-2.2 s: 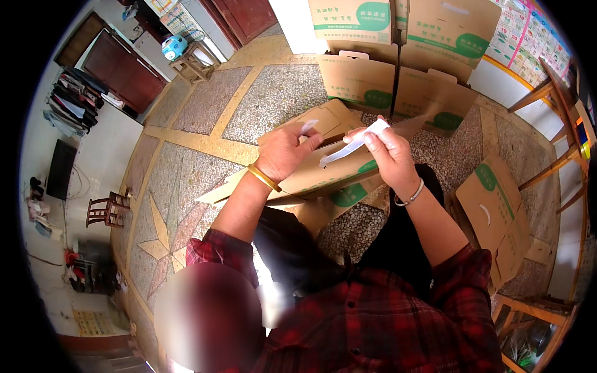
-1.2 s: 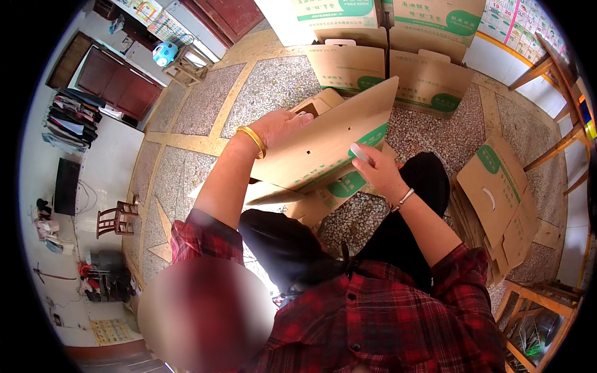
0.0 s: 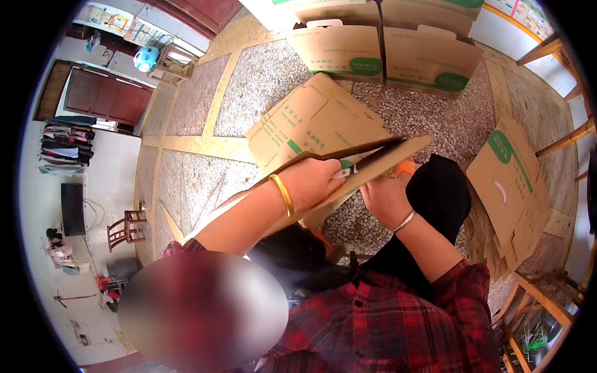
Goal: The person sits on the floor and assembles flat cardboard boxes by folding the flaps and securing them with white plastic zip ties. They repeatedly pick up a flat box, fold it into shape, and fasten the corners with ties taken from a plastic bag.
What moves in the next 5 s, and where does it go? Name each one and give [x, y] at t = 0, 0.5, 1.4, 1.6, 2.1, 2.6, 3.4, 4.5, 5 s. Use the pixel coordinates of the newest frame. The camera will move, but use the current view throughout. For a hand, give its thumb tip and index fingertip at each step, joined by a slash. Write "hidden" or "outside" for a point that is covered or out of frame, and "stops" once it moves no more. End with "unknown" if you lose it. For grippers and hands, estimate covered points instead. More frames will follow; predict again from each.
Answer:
flat brown cardboard box with green print: [336, 182] [337, 190] [337, 193] [336, 193] [337, 194] [335, 194] [335, 199] [335, 208] [332, 198]
white plastic handle strap: [355, 169] [356, 175] [358, 169] [360, 168] [362, 168] [363, 166] [362, 170] [363, 177] [367, 182]
translucent plastic backing strip: [341, 173] [347, 169] [354, 163] [358, 163] [360, 163] hidden hidden hidden hidden
left hand: [343, 179]/[334, 175] [346, 179]/[342, 182] [345, 167]/[349, 162] [347, 168]/[350, 165] [348, 168]/[352, 164] [350, 165]/[356, 161] [350, 182]/[355, 177] [358, 186]/[356, 184] [361, 183]/[356, 182]
right hand: [362, 181]/[367, 178] [359, 189]/[359, 180] [368, 185]/[367, 174] [370, 183]/[366, 172] [372, 184]/[369, 170] [373, 182]/[373, 171] [368, 187]/[365, 176] [367, 199]/[366, 191] [364, 197]/[365, 189]

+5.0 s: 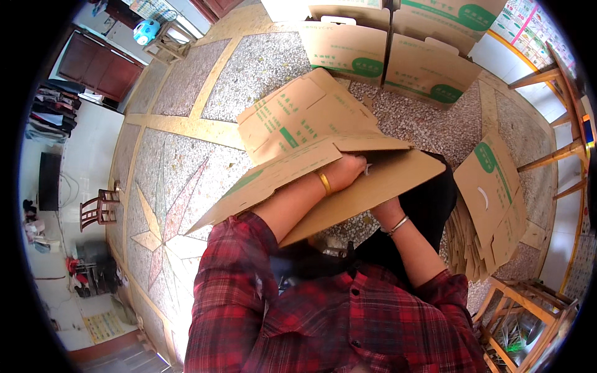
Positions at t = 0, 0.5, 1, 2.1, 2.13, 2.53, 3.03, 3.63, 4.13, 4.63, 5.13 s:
flat brown cardboard box with green print: [331, 182] [334, 198] [346, 204] [342, 176] [342, 176] [333, 165] [326, 165] [323, 164] [322, 165] [319, 164] [317, 163]
white plastic handle strap: [368, 169] [393, 243] [394, 256] [377, 189] [376, 190] [371, 190] [371, 186] [367, 183] [365, 184] stops
left hand: [362, 169]/[356, 168] [362, 187]/[358, 184] [375, 198]/[374, 191] [371, 191]/[367, 186] [371, 191]/[367, 185] [366, 191]/[367, 180] [367, 189]/[368, 185] [362, 186]/[363, 183] [362, 180]/[365, 185] [357, 177]/[360, 186] [350, 211]/[349, 187]
right hand: [363, 184]/[365, 176] [375, 234]/[371, 222] [416, 295]/[418, 282] [380, 186]/[382, 186] [379, 185]/[382, 185] [372, 188]/[383, 186] [372, 186]/[379, 186] [367, 188]/[376, 189] [364, 188]/[369, 191] [366, 179]/[370, 188] [361, 179]/[368, 188]

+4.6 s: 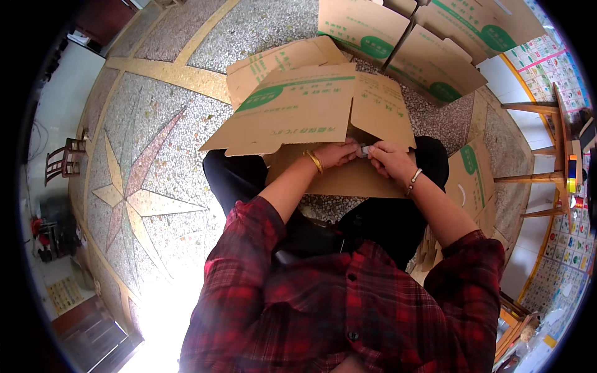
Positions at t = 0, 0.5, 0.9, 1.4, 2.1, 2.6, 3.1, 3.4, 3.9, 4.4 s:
flat brown cardboard box with green print: [322, 124] [320, 122] [320, 122] [344, 98] [388, 69] [380, 106] [381, 123] [380, 125] [373, 126] [391, 148]
white plastic handle strap: [366, 150] [364, 150] [362, 149] [373, 96] [404, 81] [397, 113] [411, 118] [411, 120] [415, 125] [390, 154]
translucent plastic backing strip: [359, 153] [352, 156] [348, 157] [368, 105] hidden hidden hidden hidden hidden [406, 141]
left hand: [358, 146]/[358, 155] [346, 179]/[348, 154] [323, 190]/[335, 164] [338, 132]/[352, 112] [365, 73]/[356, 68] [374, 83]/[374, 92] [384, 111]/[379, 115] [388, 107]/[381, 118] [378, 135]/[383, 132] [385, 150]/[387, 152]
right hand: [370, 148]/[371, 158] [364, 148]/[368, 159] [366, 146]/[369, 158] [432, 169]/[430, 171] [405, 114]/[406, 108] [392, 148]/[385, 122] [393, 149]/[396, 142] [387, 144]/[394, 145] [388, 145]/[391, 143] [399, 161]/[398, 153]

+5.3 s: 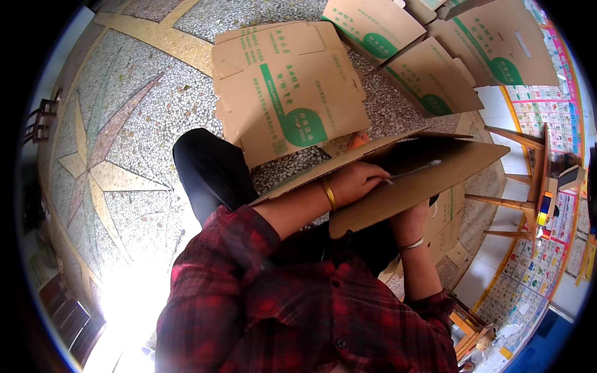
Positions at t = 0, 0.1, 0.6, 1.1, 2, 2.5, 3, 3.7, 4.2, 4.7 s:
flat brown cardboard box with green print: [396, 182] [396, 183] [397, 186] [400, 183] [400, 178] [401, 184] [407, 183] [404, 163] [414, 166] [449, 154]
white plastic handle strap: [388, 182] [389, 183] [391, 182] [392, 182] hidden hidden [401, 186] [416, 180] [428, 174] [501, 201]
left hand: [380, 182]/[387, 177] [382, 183]/[386, 177] [386, 182]/[382, 177] [387, 183]/[391, 178] [385, 183]/[392, 178] [388, 189]/[399, 176] [388, 197]/[391, 183] [392, 234]/[397, 193] [361, 190]/[376, 163] [476, 163]/[517, 109]
right hand: [390, 193]/[394, 180] [390, 193]/[394, 181] [392, 193]/[396, 183] [394, 190]/[396, 182] [394, 186]/[393, 179] [412, 191]/[414, 182] [423, 196]/[424, 186] [453, 155]/[455, 117] [428, 153]/[418, 133] [506, 196]/[506, 187]

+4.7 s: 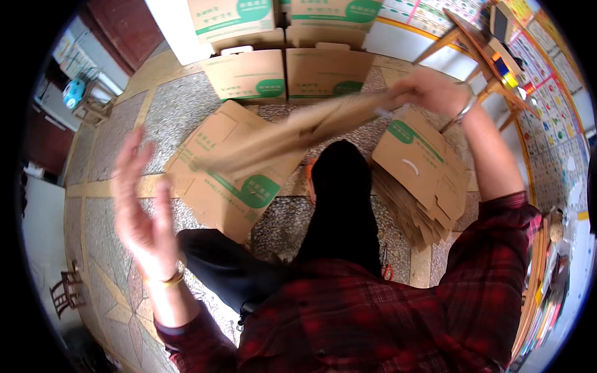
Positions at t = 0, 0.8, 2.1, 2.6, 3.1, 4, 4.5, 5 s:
flat brown cardboard box with green print: [303, 131] [443, 145] [409, 147] stops
white plastic handle strap: [383, 113] [449, 162] hidden [408, 163] stops
flat brown cardboard box with green print: [233, 173] [233, 173] [238, 172] [239, 167] [223, 145] [221, 179] [242, 142] [220, 118]
left hand: [163, 175]/[152, 144] [232, 169]/[238, 164] [237, 236]/[238, 242] [234, 226]/[239, 230] [202, 185]/[210, 184] [177, 234]/[190, 235] [198, 248]/[204, 248] [192, 233]/[198, 225]
right hand: [401, 102]/[398, 95] [467, 182]/[464, 179] [281, 140]/[276, 143] [268, 149]/[265, 152] [264, 169]/[253, 147] [300, 152]/[292, 157] [306, 151]/[300, 140] [321, 140]/[304, 128]

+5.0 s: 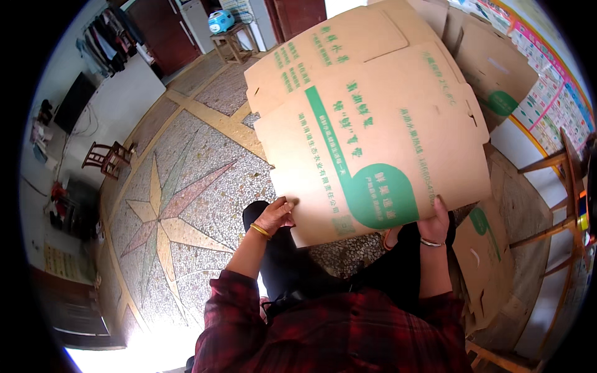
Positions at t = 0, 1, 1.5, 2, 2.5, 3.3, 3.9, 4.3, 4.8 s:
flat brown cardboard box with green print: [364, 131] [330, 109] [340, 164] [314, 164] [311, 171] [330, 169] [339, 143] [346, 112] [351, 113]
left hand: [291, 202]/[297, 200] [262, 161]/[268, 152] [295, 163]/[297, 155] [292, 160]/[293, 149] [282, 135]/[281, 124] [286, 137]/[286, 116] [257, 154]/[246, 141] [246, 165]/[242, 162] [263, 169]/[271, 167]
right hand: [439, 198]/[432, 182] [401, 199]/[391, 198] [403, 179]/[403, 164] [370, 135]/[376, 121] [370, 133]/[376, 131] [380, 139]/[377, 134] [400, 134]/[398, 132] [444, 122]/[436, 115] [467, 132]/[458, 122]

